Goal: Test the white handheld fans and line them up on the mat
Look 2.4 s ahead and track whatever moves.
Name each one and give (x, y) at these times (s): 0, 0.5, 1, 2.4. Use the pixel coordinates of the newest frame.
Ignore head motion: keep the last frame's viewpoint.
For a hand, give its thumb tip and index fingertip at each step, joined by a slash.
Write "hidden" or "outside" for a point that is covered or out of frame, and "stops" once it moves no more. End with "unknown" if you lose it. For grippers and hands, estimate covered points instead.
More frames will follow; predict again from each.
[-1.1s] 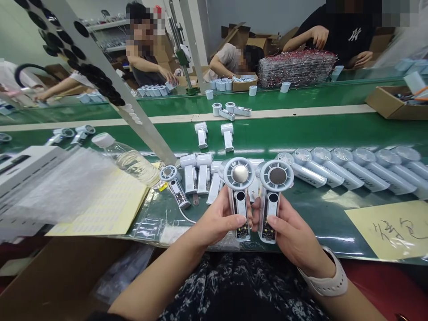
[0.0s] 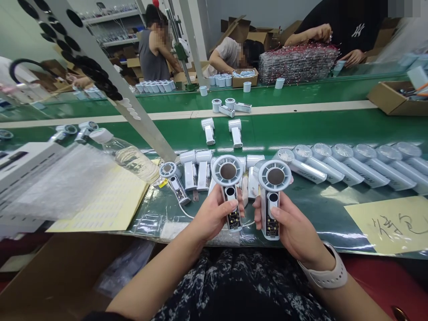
white handheld fan: (230, 189) (232, 189) (244, 196) (251, 202)
white handheld fan: (273, 194) (272, 194) (278, 201) (283, 204)
left hand: (242, 201)/(238, 191) (244, 201)/(238, 192) (240, 203)/(239, 191) (251, 208)/(241, 192)
right hand: (268, 204)/(260, 198) (265, 202)/(259, 200) (285, 195)/(264, 196) (284, 193)/(274, 183)

